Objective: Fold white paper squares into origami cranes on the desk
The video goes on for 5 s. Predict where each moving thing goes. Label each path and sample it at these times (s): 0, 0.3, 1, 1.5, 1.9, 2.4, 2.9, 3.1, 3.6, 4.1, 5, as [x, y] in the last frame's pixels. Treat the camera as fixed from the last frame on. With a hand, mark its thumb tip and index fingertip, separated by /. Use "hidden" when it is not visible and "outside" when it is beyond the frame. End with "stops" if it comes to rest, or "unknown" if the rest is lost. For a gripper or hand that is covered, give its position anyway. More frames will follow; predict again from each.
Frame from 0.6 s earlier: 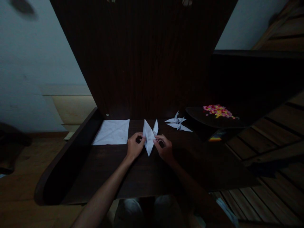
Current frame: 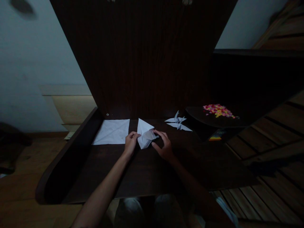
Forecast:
white origami paper: [146, 134] [147, 133] [148, 132] [151, 133] [148, 136] [149, 135] [153, 135] [153, 137] [151, 136] [148, 137] [144, 133]
left hand: [140, 135]/[138, 137] [141, 135]/[139, 137] [141, 135]/[139, 136] [142, 132]/[140, 138] [147, 136]/[146, 137] [149, 140]/[146, 137] [150, 141]/[149, 134] [151, 142]/[151, 139] [149, 138]/[146, 138] [145, 138]/[141, 136] [145, 147]/[143, 150]
right hand: [154, 142]/[154, 131] [158, 136]/[156, 135] [156, 139]/[156, 134] [157, 140]/[154, 138] [155, 144]/[148, 142] [157, 142]/[151, 140] [155, 140]/[157, 137] [157, 140]/[158, 137] [158, 139]/[154, 137] [155, 149]/[146, 145] [151, 139]/[153, 137]

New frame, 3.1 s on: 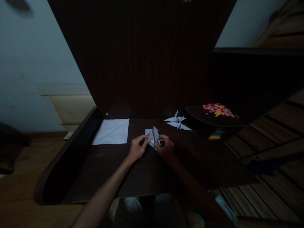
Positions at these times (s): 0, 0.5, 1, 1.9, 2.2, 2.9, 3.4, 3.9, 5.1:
white origami paper: [153, 137] [150, 135] [147, 136] [144, 131] [140, 133] [139, 134] [135, 134] stops
left hand: [151, 141]/[150, 138] [148, 138]/[146, 138] [145, 137]/[141, 136] [144, 147]/[143, 150] [139, 146]/[137, 150] [129, 144]/[127, 142] [128, 145]/[126, 145] [128, 147]/[126, 147] [136, 144]/[133, 141]
right hand: [156, 140]/[158, 136] [158, 139]/[154, 136] [154, 148]/[146, 145] [150, 138]/[152, 137] [153, 137]/[151, 136] [154, 136]/[154, 141] [152, 142]/[150, 142] [152, 146]/[148, 145] [148, 148]/[143, 143]

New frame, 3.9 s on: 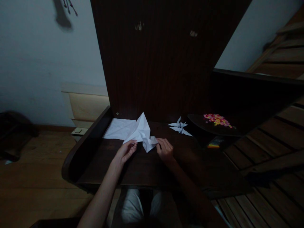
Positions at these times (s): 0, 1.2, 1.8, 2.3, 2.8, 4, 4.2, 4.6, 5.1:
white origami paper: [143, 133] [143, 133] [137, 141] [138, 131] [146, 135] [122, 130] stops
left hand: [136, 142]/[134, 141] [144, 139]/[141, 137] unknown
right hand: [157, 143]/[154, 141] [154, 143]/[151, 139] [150, 145]/[144, 142] [152, 142]/[149, 137] [158, 132]/[155, 134] [158, 140]/[159, 140] stops

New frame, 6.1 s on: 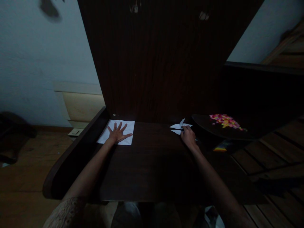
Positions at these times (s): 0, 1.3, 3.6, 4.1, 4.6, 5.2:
white origami paper crane: [183, 132] [163, 151] [165, 152] [157, 145] [151, 151] [150, 150]
left hand: [130, 133]/[126, 124] [164, 147]/[161, 141] [152, 152]/[149, 144] [154, 154]/[147, 141] [147, 146]/[147, 146] [147, 145]/[148, 150]
right hand: [183, 132]/[181, 127] [171, 149]/[166, 146] unknown

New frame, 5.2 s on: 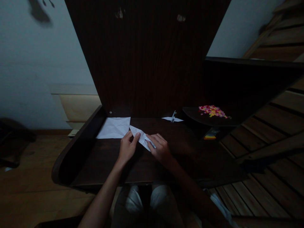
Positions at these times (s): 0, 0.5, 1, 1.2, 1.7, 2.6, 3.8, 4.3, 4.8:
white origami paper crane: [142, 138] [146, 138] [149, 138] [149, 136] [147, 135] [145, 137] [140, 140] [141, 134] [145, 136]
left hand: [139, 134]/[140, 138] [144, 138]/[140, 138] [145, 139]/[142, 135] [143, 137]/[139, 133] [143, 139]/[142, 136] [141, 137]/[140, 135] [136, 138]/[134, 140] [134, 138]/[137, 139] [132, 134]/[135, 138]
right hand: [148, 142]/[143, 136] [153, 137]/[151, 135] [156, 135]/[156, 133] [155, 135]/[155, 134] [152, 138]/[152, 136] [154, 139]/[151, 140] [157, 139]/[156, 134] [148, 144]/[148, 140] [155, 138]/[154, 134]

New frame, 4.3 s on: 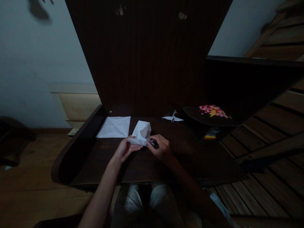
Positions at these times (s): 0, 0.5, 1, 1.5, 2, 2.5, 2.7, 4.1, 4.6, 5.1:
white origami paper crane: [141, 134] [145, 135] [146, 137] [147, 135] [146, 134] [143, 131] [142, 130] [147, 134] [149, 133] [146, 135]
left hand: [135, 138]/[137, 138] [132, 134]/[136, 137] [146, 142]/[143, 139] [140, 140]/[139, 134] [143, 141]/[140, 138] [148, 142]/[139, 136] [145, 140]/[136, 135] [138, 138]/[126, 132] [137, 137]/[134, 129] [140, 138]/[141, 135]
right hand: [148, 143]/[148, 140] [155, 138]/[154, 133] [152, 138]/[152, 135] [152, 140]/[148, 141] [152, 137]/[151, 136] [151, 140]/[149, 140] [151, 140]/[148, 140] [145, 149]/[139, 148] [146, 148]/[140, 147] [148, 138]/[151, 137]

